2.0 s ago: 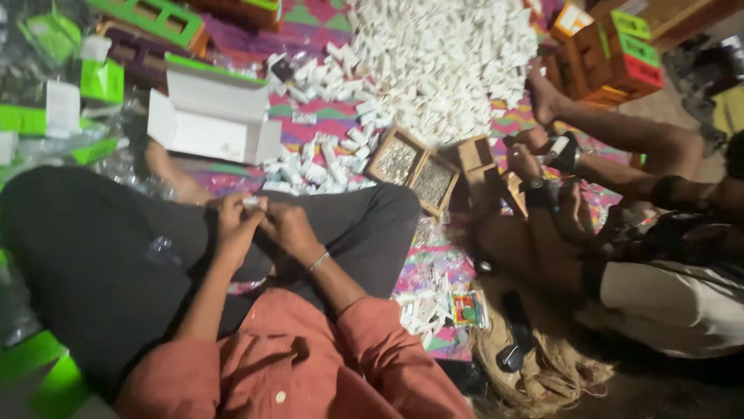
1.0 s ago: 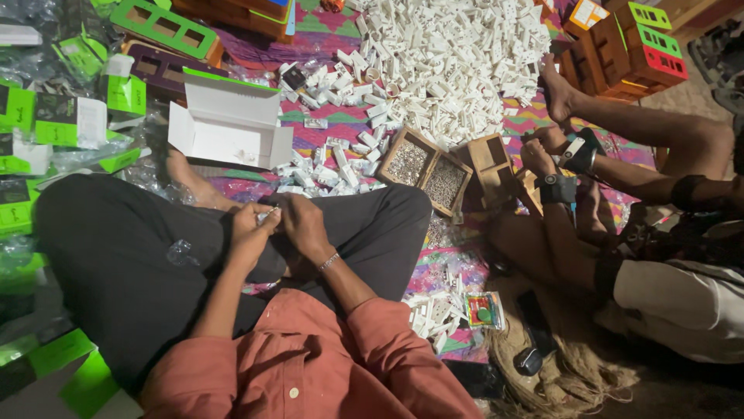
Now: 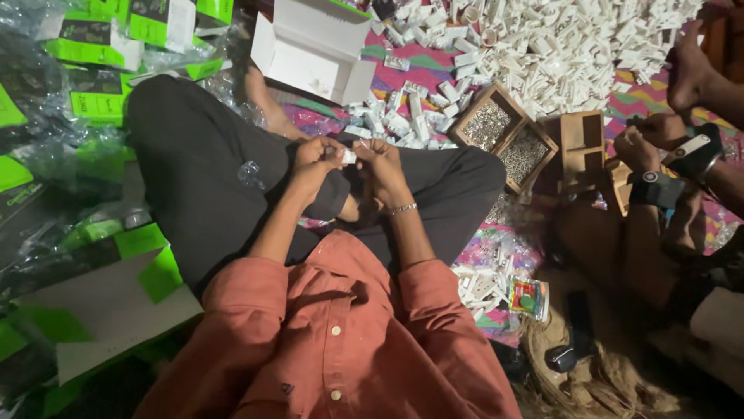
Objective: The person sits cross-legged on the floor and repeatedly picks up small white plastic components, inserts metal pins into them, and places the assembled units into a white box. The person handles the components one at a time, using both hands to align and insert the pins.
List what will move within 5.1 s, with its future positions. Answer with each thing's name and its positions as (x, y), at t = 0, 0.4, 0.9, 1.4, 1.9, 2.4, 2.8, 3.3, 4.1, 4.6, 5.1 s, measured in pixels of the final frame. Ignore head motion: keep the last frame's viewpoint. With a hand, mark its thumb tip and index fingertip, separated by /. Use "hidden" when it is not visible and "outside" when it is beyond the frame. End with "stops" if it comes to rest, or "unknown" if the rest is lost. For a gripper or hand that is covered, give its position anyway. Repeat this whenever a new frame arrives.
small white plastic component: (348, 156) (348, 157) (347, 154) (350, 153) (344, 151) (338, 163) (340, 161) (338, 174) stops
left hand: (344, 155)/(341, 151) (345, 153)/(342, 148) (348, 158)/(353, 146) (348, 156)/(355, 143) (343, 154)/(345, 147) (340, 150)/(342, 148) (341, 150)/(338, 139) (342, 150)/(347, 151) (344, 156)/(347, 146) (343, 152)/(346, 149) (351, 159)/(353, 156)
right hand: (356, 144)/(357, 152) (357, 143)/(358, 147) (354, 144)/(355, 145) (365, 135)/(366, 136) (359, 137)/(358, 137) (348, 147)/(350, 145) (357, 156)/(351, 140) (345, 167)/(346, 165) (348, 151)/(348, 153) (351, 154)/(352, 154) (385, 127)/(384, 134)

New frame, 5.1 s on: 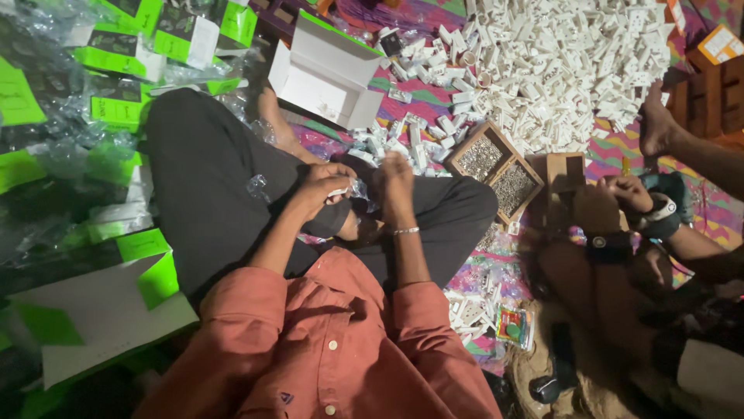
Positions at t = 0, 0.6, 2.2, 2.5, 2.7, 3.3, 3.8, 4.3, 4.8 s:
small white plastic component: (339, 191) (343, 186) (335, 167) hidden hidden hidden hidden hidden hidden
small white plastic component: hidden hidden hidden hidden hidden (372, 128) (325, 164) (327, 160) (331, 161)
left hand: (352, 182)/(353, 179) (349, 176)/(351, 175) (312, 147)/(335, 147) (316, 149)/(334, 149) (319, 152)/(335, 152) (328, 155)/(331, 147) (315, 151)/(328, 149) (332, 161)/(330, 156) (325, 155)/(332, 153)
right hand: (387, 154)/(385, 160) (359, 138)/(368, 137) (328, 184)/(336, 159) (449, 120)/(468, 118) (413, 135)/(430, 119) (366, 143)/(372, 138) (361, 168)/(359, 160) (344, 167)/(343, 162) (349, 185)/(351, 179)

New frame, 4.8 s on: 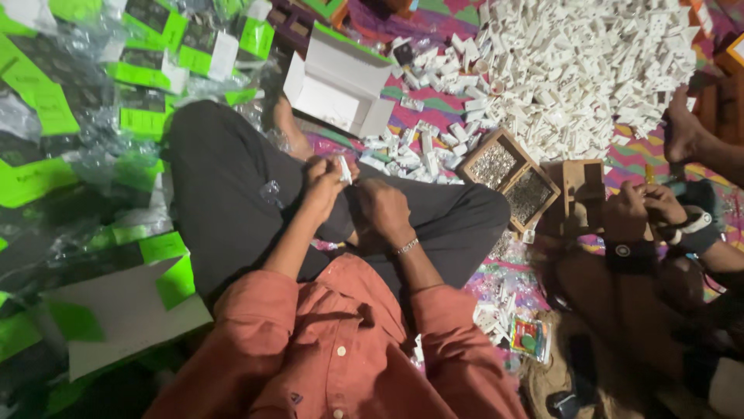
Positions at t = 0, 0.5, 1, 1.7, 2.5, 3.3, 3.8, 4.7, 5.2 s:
small white plastic component: (344, 169) (354, 172) (358, 171) (350, 174) (350, 178) (349, 186) (350, 184) stops
left hand: (339, 162)/(346, 161) (355, 173)/(360, 168) (363, 178)/(360, 172) (347, 168)/(349, 159) (348, 167)/(357, 174) (355, 172)/(358, 181) (353, 169)/(354, 184) (351, 165)/(352, 178) (344, 166)/(352, 182)
right hand: (362, 192)/(364, 186) (356, 186)/(360, 180) (362, 181)/(366, 177) (366, 174)/(368, 174) (353, 188)/(357, 184) (357, 187)/(355, 189) (356, 187)/(355, 192) (354, 181)/(363, 182) (363, 173)/(361, 175)

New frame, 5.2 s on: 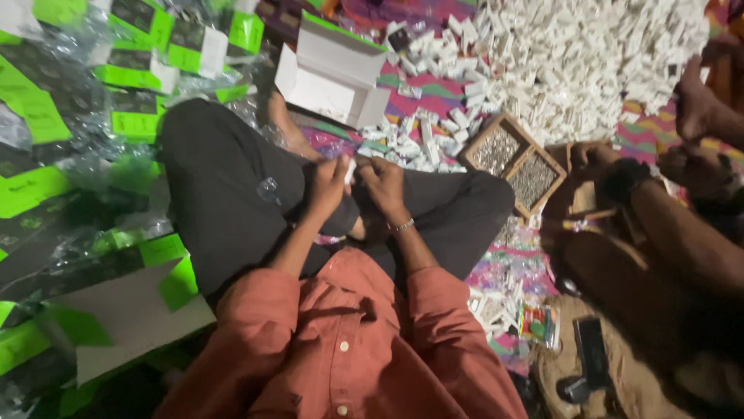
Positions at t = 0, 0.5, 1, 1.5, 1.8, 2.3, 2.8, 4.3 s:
small white plastic component: (350, 171) (348, 173) (350, 167) (333, 168) (336, 168) (344, 169) (358, 171) (333, 184)
left hand: (343, 158)/(352, 174) (343, 159)/(353, 168) (346, 161)/(353, 163) (319, 150)/(328, 153) (325, 152)/(334, 155) (337, 160)/(344, 156) (350, 169)/(355, 164) (346, 168)/(345, 165)
right hand: (363, 164)/(360, 166) (355, 172)/(364, 174) (356, 170)/(365, 174) (358, 171)/(367, 171) (344, 177)/(357, 174) (347, 172)/(359, 176) (372, 159)/(373, 160) (409, 153)/(388, 170)

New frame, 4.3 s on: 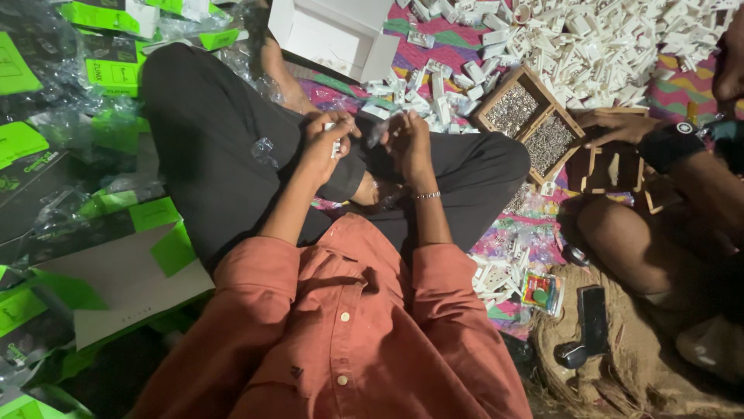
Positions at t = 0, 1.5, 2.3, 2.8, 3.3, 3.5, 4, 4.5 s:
small white plastic component: (335, 143) (365, 137) hidden hidden hidden hidden hidden hidden
small white plastic component: hidden hidden (416, 107) (349, 135) (342, 140) (342, 141) (341, 143) (332, 143)
clear plastic wrapper: (377, 134) (345, 183) stops
left hand: (350, 125)/(349, 123) (340, 113)/(358, 106) (347, 122)/(344, 113) (336, 112)/(353, 115) (332, 113)/(348, 125) (331, 112)/(348, 128) (330, 114)/(344, 127) (325, 114)/(338, 128)
right hand: (418, 110)/(395, 128) (361, 154)/(367, 133) (418, 109)/(424, 101) (384, 115)/(388, 97) (353, 143)/(354, 135) (354, 147)/(353, 138) (351, 151)/(354, 146) (341, 150)/(350, 149)

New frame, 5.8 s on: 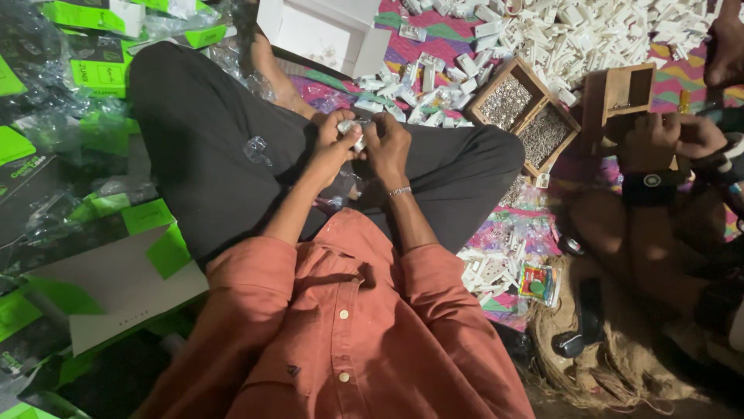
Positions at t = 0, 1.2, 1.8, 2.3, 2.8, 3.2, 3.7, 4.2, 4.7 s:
small white plastic component: (351, 133) (338, 137) (360, 128) (353, 124) (362, 134) (364, 131) (358, 147) (345, 138) (442, 47)
left hand: (358, 129)/(354, 118) (324, 106)/(341, 103) (359, 127)/(367, 117) (350, 120)/(355, 102) (360, 132)/(366, 122) (359, 129)/(363, 131) (354, 120)/(358, 142) (328, 106)/(346, 141) (332, 107)/(362, 131)
right hand: (371, 124)/(375, 121) (381, 126)/(379, 115) (367, 126)/(366, 120) (358, 135)/(363, 122) (402, 116)/(401, 110) (368, 130)/(368, 124) (402, 121)/(403, 121) (340, 137)/(342, 121) (429, 82)/(440, 73)

